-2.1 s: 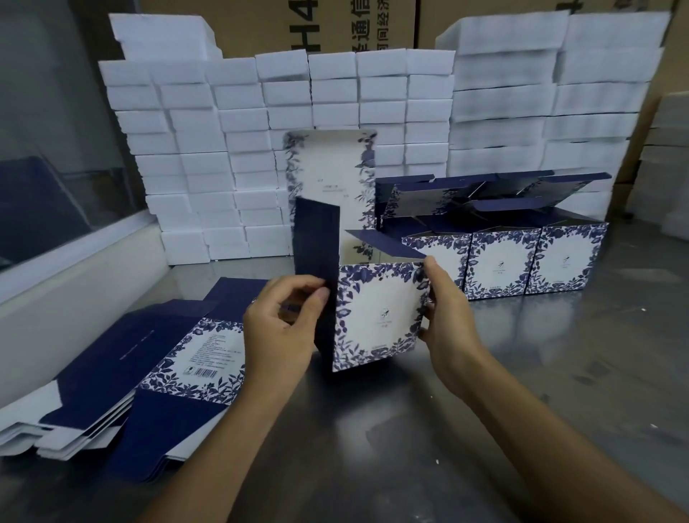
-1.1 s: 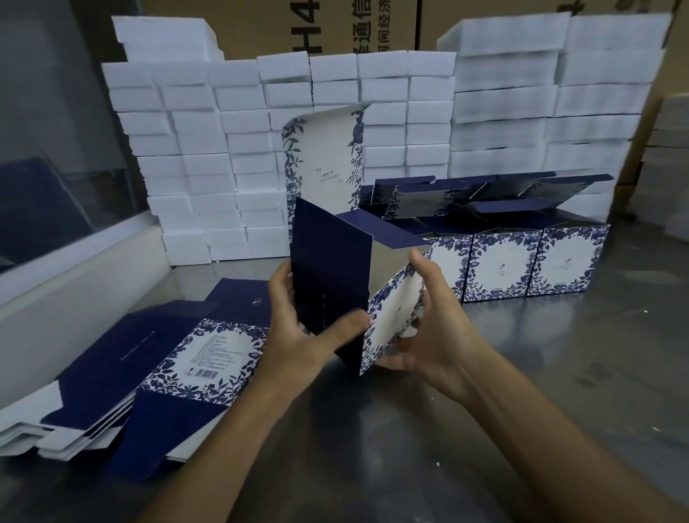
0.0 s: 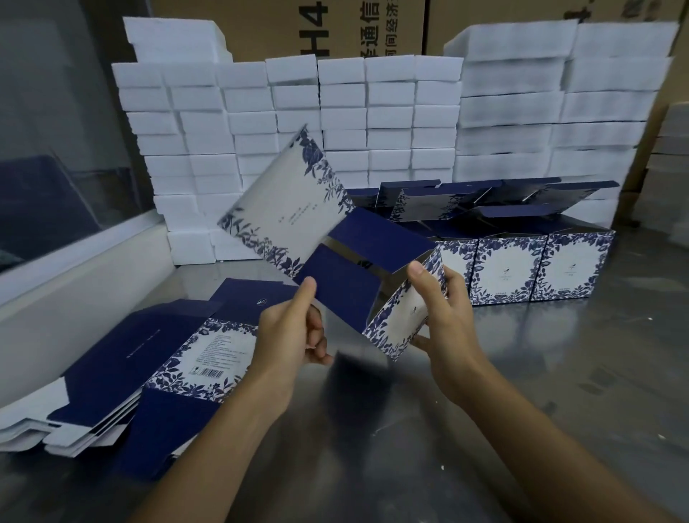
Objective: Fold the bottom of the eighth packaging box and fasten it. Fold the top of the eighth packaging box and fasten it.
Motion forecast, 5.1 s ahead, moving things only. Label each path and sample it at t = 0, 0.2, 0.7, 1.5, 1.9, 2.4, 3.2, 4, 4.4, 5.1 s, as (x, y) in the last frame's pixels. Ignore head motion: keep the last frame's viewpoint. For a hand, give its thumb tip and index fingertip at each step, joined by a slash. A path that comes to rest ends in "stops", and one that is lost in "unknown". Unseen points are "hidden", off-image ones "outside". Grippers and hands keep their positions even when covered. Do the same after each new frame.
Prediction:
navy floral packaging box: (366, 283) (367, 284) (367, 291) (377, 315) (373, 305) (356, 297) (366, 300) (350, 272) (336, 260) (341, 264)
left hand: (310, 279)/(315, 324) (316, 299)/(319, 326) (331, 307)/(337, 339) (284, 281)/(296, 293) (318, 281)/(331, 292) (320, 280)/(326, 289) (321, 275)/(327, 251) (341, 293)/(332, 283) (345, 298)/(321, 293) (347, 306)/(325, 293)
right hand: (407, 274)/(420, 255) (404, 275)/(424, 256) (409, 271)/(430, 260) (438, 260)/(396, 306) (430, 267)/(392, 286) (418, 272)/(414, 285) (394, 265)/(383, 283) (389, 265)/(411, 267) (334, 308)/(332, 345) (364, 291)/(366, 339)

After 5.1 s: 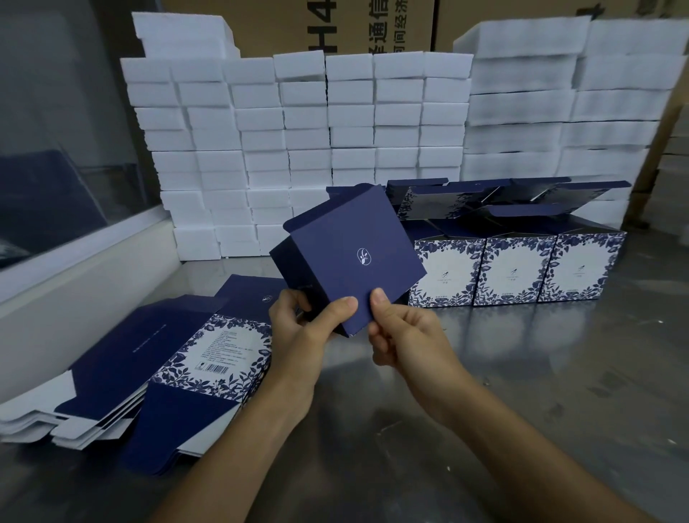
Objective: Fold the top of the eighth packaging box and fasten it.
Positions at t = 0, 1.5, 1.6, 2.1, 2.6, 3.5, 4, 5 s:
navy floral packaging box: (348, 262) (355, 293) (354, 296) (358, 303) (339, 317) (345, 332) (361, 330) (369, 336)
left hand: (354, 304)/(331, 291) (330, 290)/(339, 307) (320, 285)/(338, 305) (297, 267)/(304, 267) (366, 294)/(311, 262) (367, 310)/(348, 254) (369, 320)/(357, 276) (343, 310)/(340, 281)
right hand: (371, 289)/(373, 337) (412, 280)/(422, 275) (409, 285)/(434, 248) (381, 293)/(410, 278) (378, 297)/(371, 293) (370, 289)/(359, 269) (367, 290)/(362, 296) (396, 276)/(393, 269)

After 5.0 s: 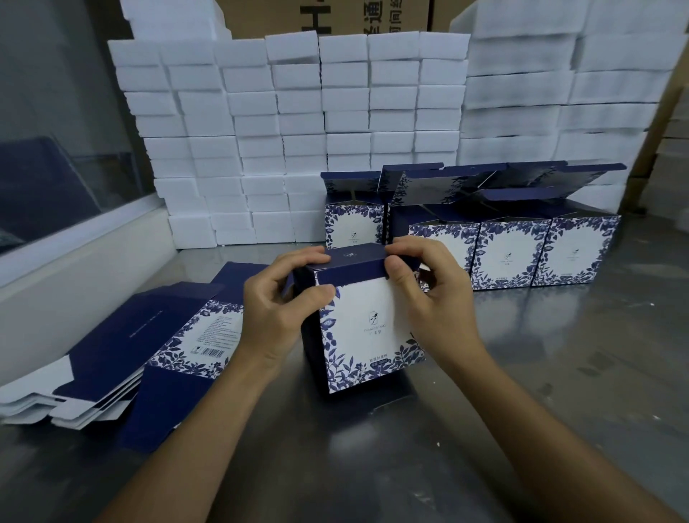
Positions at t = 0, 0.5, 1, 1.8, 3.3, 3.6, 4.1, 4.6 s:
navy floral packaging box: (361, 318) (357, 317) (357, 295) (351, 150) (358, 167) stops
left hand: (335, 292)/(332, 264) (327, 294)/(327, 265) (329, 285)/(328, 253) (314, 118)/(319, 93) (334, 145)/(335, 127) (336, 148)/(319, 111) (315, 263)/(311, 252) (282, 307)/(265, 307)
right hand: (388, 259)/(385, 252) (404, 252)/(401, 253) (404, 265)/(392, 260) (390, 112)/(385, 132) (390, 143)/(390, 165) (396, 133)/(399, 139) (409, 164)/(402, 172) (421, 297)/(415, 303)

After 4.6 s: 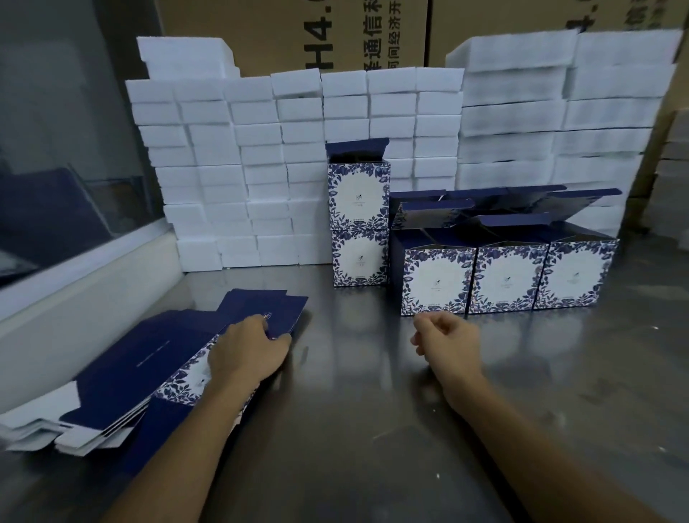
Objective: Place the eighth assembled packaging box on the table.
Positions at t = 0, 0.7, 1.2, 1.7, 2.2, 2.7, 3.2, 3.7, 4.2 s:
navy floral packaging box: (185, 372) (178, 372) (199, 345) (303, 327) (391, 309) (412, 325) (395, 283) (384, 280) (335, 252)
left hand: (283, 331)/(267, 331) (271, 341)/(272, 321) (300, 326)/(303, 276) (391, 358)/(398, 320) (273, 336)/(288, 292) (313, 342)/(316, 299) (298, 310)/(294, 274) (298, 327)/(287, 285) (302, 327)/(300, 323)
right hand: (420, 321)/(414, 327) (413, 323)/(407, 330) (409, 325)/(402, 329) (409, 299)/(386, 308) (498, 281)/(480, 280) (512, 281)/(494, 288) (432, 284)/(477, 244) (421, 291)/(467, 237) (343, 353)/(368, 271)

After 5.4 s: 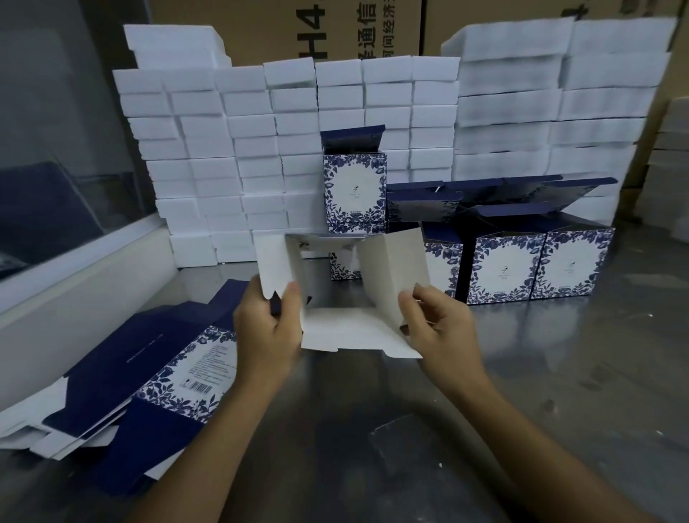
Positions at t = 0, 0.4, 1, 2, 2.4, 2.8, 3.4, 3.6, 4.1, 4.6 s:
navy floral packaging box: (344, 289) (357, 273) (350, 282) (361, 264) (372, 256) (372, 264) (370, 271) (369, 271) (375, 273) (366, 280)
left hand: (293, 283)/(293, 299) (309, 288)/(310, 289) (295, 283)/(299, 284) (338, 297)/(339, 334) (354, 308)/(349, 343) (350, 308)/(339, 342) (346, 309)/(332, 346) (341, 305)/(326, 345) (343, 306)/(326, 348) (350, 289)/(316, 234)
right hand: (403, 293)/(408, 318) (419, 283)/(419, 262) (401, 290)/(397, 275) (361, 309)/(363, 345) (359, 314)/(366, 351) (379, 303)/(377, 337) (399, 300)/(396, 335) (417, 292)/(415, 325) (428, 284)/(430, 261) (424, 294)/(420, 246)

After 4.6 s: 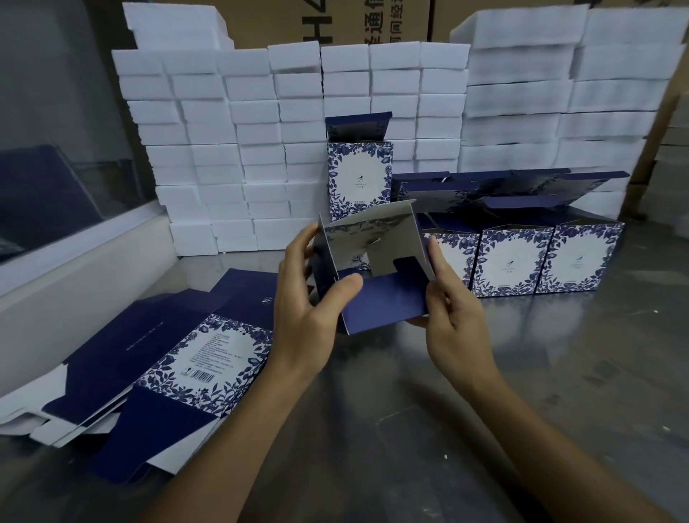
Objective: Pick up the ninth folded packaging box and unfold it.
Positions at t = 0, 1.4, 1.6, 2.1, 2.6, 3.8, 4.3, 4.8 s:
navy floral packaging box: (374, 270) (378, 301) (378, 298) (378, 301) (368, 294) (366, 292) (383, 299) (380, 299)
left hand: (359, 277)/(323, 222) (352, 264)/(358, 271) (357, 264)/(362, 270) (340, 293)/(349, 259) (328, 256)/(329, 271) (332, 257)/(333, 262) (349, 268)/(349, 245) (337, 269)/(324, 303)
right hand: (431, 286)/(429, 236) (426, 268)/(425, 267) (432, 269)/(428, 270) (430, 271)/(428, 271) (421, 274)/(419, 265) (403, 273)/(420, 224) (431, 253)/(419, 278) (423, 255)/(404, 276)

